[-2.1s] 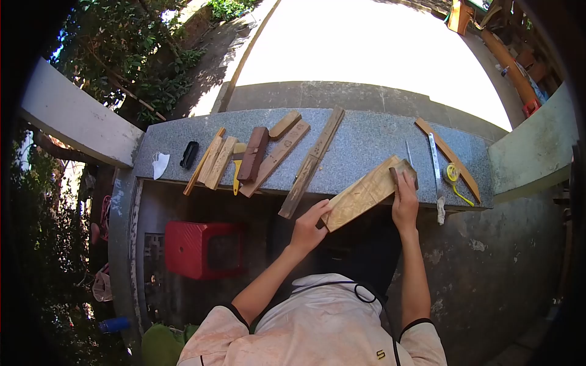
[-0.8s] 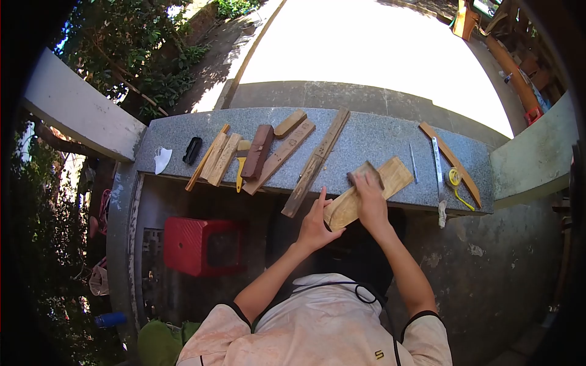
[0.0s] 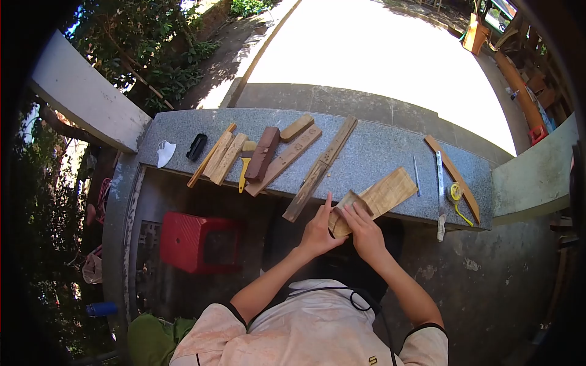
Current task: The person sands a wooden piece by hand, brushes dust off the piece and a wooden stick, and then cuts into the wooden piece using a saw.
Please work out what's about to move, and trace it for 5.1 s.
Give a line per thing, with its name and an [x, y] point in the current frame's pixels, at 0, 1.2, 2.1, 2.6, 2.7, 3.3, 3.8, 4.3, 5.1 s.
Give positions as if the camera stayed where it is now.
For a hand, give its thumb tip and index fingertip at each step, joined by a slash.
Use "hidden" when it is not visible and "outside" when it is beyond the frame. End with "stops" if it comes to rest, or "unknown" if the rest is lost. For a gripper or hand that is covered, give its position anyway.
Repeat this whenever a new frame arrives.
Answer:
wide light wooden board: [374, 201] [373, 203] [377, 201] [375, 202] [375, 202] [375, 203] [379, 200] [373, 203] [373, 189]
curled sandpaper sheet: [353, 206] [399, 183] [370, 204] [401, 176] [376, 180] [405, 186] [365, 190] [402, 186] [372, 171]
left hand: [345, 237]/[326, 190] [348, 236]/[326, 189] [348, 235]/[326, 189] [349, 236]/[328, 190] [348, 236]/[326, 191] [348, 236]/[326, 192] [347, 235]/[326, 191] [344, 234]/[323, 192] [344, 219]/[341, 206]
right hand: [354, 226]/[343, 210] [395, 199]/[393, 182] [373, 226]/[365, 209] [396, 192]/[397, 176] [374, 198]/[369, 182] [402, 202]/[400, 186] [362, 210]/[356, 194] [401, 203]/[395, 189] [368, 195]/[365, 177]

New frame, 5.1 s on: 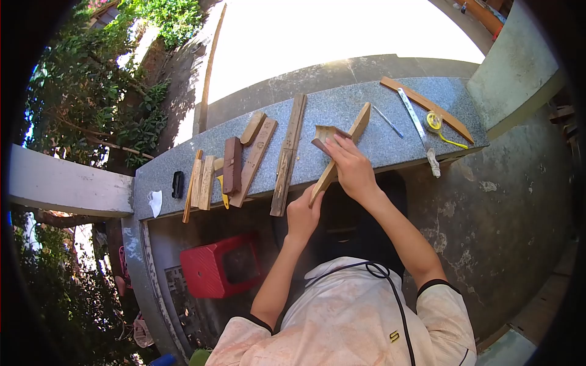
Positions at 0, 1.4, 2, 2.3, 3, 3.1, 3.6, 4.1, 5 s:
wide light wooden board: [341, 154] [336, 152] [342, 151] [341, 151] [337, 174] [341, 167] [338, 170] [339, 167] [340, 161]
curled sandpaper sheet: [330, 137] [327, 137] [355, 110] [350, 112] [355, 132] [328, 169] [361, 141] [326, 156] [340, 153]
left hand: [325, 194]/[317, 183] [318, 185]/[314, 180] [321, 186]/[317, 180] [321, 184]/[316, 181] [306, 197]/[316, 195] [301, 194]/[315, 195] [303, 195]/[315, 193] [301, 190]/[312, 188] [304, 187]/[316, 184]
right hand: [337, 162]/[325, 146] [336, 151]/[317, 143] [357, 133]/[344, 119] [356, 134]/[344, 120] [357, 158]/[346, 144] [337, 189]/[326, 178] [368, 161]/[359, 146] [335, 169]/[323, 157] [349, 174]/[336, 160]

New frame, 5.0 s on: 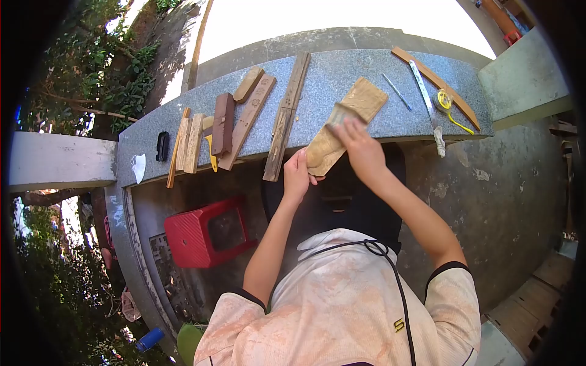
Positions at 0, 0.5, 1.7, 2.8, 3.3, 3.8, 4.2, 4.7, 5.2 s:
curled sandpaper sheet: [344, 117] [367, 82] [341, 113] [363, 96] [341, 118] [340, 109] stops
yellow-handled paintbrush: [210, 142] [210, 142] [210, 142] [210, 142] [210, 142] [210, 142] [209, 141] [198, 140] [363, 142]
left hand: [302, 151]/[315, 149] [302, 156]/[315, 154] [304, 152]/[318, 152] [303, 157]/[319, 155] [311, 158]/[310, 152] [285, 182]/[288, 176] [209, 164]/[204, 170] [198, 169]/[203, 172] [339, 174]/[334, 174]
right hand: [352, 141]/[340, 125] [363, 109]/[349, 93] [353, 134]/[338, 120] [373, 114]/[364, 99] [358, 137]/[346, 124] [353, 124]/[355, 104] [369, 118]/[379, 99] [363, 119]/[374, 99] [347, 169]/[350, 143]

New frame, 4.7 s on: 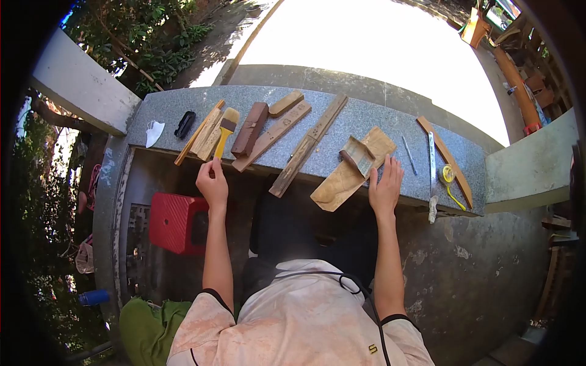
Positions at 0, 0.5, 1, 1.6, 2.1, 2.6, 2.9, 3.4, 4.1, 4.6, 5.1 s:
wide light wooden board: [353, 170] [353, 170] [353, 170] [353, 170] [356, 167] [354, 170] [355, 174] [351, 178] [350, 179] [345, 183] [346, 183]
curled sandpaper sheet: [357, 155] [357, 155] [358, 154] [285, 124] [280, 121] stops
yellow-handled paintbrush: [224, 134] [370, 188] [408, 227] [386, 217] [339, 210] [366, 184] [356, 190] [352, 189] [331, 208] [380, 161] [348, 174]
left hand: [215, 159]/[217, 163] [343, 208]/[338, 206] [360, 185]/[350, 179] [289, 150]/[269, 126] [335, 212]/[315, 178] [335, 210]/[323, 182] [333, 213]/[324, 186] [327, 217]/[319, 190] [324, 219]/[316, 191] [323, 222]/[315, 197] [324, 222]/[316, 197]
right hand: [374, 170]/[389, 155] [349, 206]/[360, 185] [411, 231]/[406, 225] [389, 220]/[389, 210] [338, 216]/[339, 204] [364, 183]/[364, 182] [355, 188]/[354, 189] [352, 188]/[351, 186] [333, 203]/[331, 202] [378, 159]/[380, 159] [349, 174]/[346, 175]

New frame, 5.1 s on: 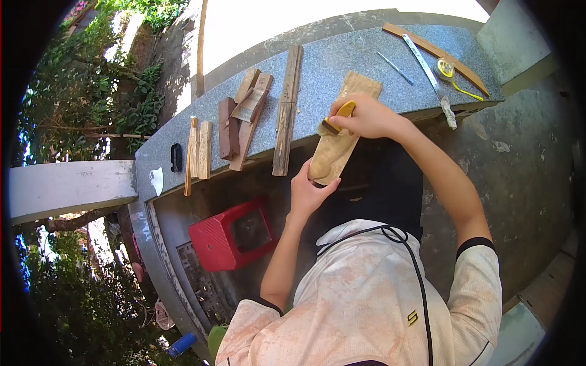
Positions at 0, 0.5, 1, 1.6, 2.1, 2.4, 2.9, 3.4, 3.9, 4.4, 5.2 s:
wide light wooden board: [345, 127] [340, 131] [343, 126] [342, 121] [340, 123] [340, 124] [338, 124] [335, 129] [335, 128] [334, 129] [332, 136]
yellow-handled paintbrush: [337, 119] [338, 116] [331, 181] [345, 158] [358, 121] [363, 113] [349, 152] [371, 95] [350, 117] [354, 80] [347, 38]
left hand: [338, 179]/[320, 157] [338, 180]/[317, 156] [340, 179]/[311, 150] [339, 174]/[311, 148] [340, 174]/[312, 148] [339, 175]/[312, 149] [338, 175]/[311, 150] [337, 178]/[311, 151] [337, 178]/[310, 152] [338, 179]/[311, 154] [333, 190]/[310, 164]
right hand: [333, 119]/[333, 121] [331, 128]/[333, 124] [332, 183]/[333, 175] [341, 161]/[341, 154] [350, 127]/[352, 124] [358, 118]/[358, 114] [352, 160]/[350, 155] [366, 98]/[363, 96] [349, 123]/[346, 122] [351, 84]/[349, 83] [343, 34]/[344, 40]

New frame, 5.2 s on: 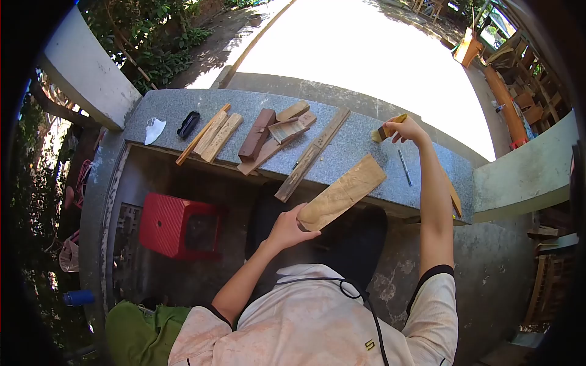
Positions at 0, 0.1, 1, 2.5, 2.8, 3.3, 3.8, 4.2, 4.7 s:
wide light wooden board: [343, 192] [343, 193] [342, 195] [348, 188] [352, 184] [346, 188] [349, 186] stops
yellow-handled paintbrush: [388, 129] [405, 115] [350, 146] [343, 189] [330, 207] [369, 167] [366, 175] [344, 218] [388, 181]
left hand: [318, 234]/[308, 204] [318, 235]/[308, 205] [318, 233]/[308, 203] [327, 227]/[315, 196] [327, 226]/[314, 194] [328, 225]/[316, 192] stops
right hand: [388, 125]/[385, 128] [399, 116]/[402, 115] [352, 141]/[351, 149] [343, 195]/[337, 195] [331, 213]/[329, 208] [360, 178]/[359, 175] [361, 180]/[360, 176] [339, 225]/[335, 221] [382, 181]/[380, 180]

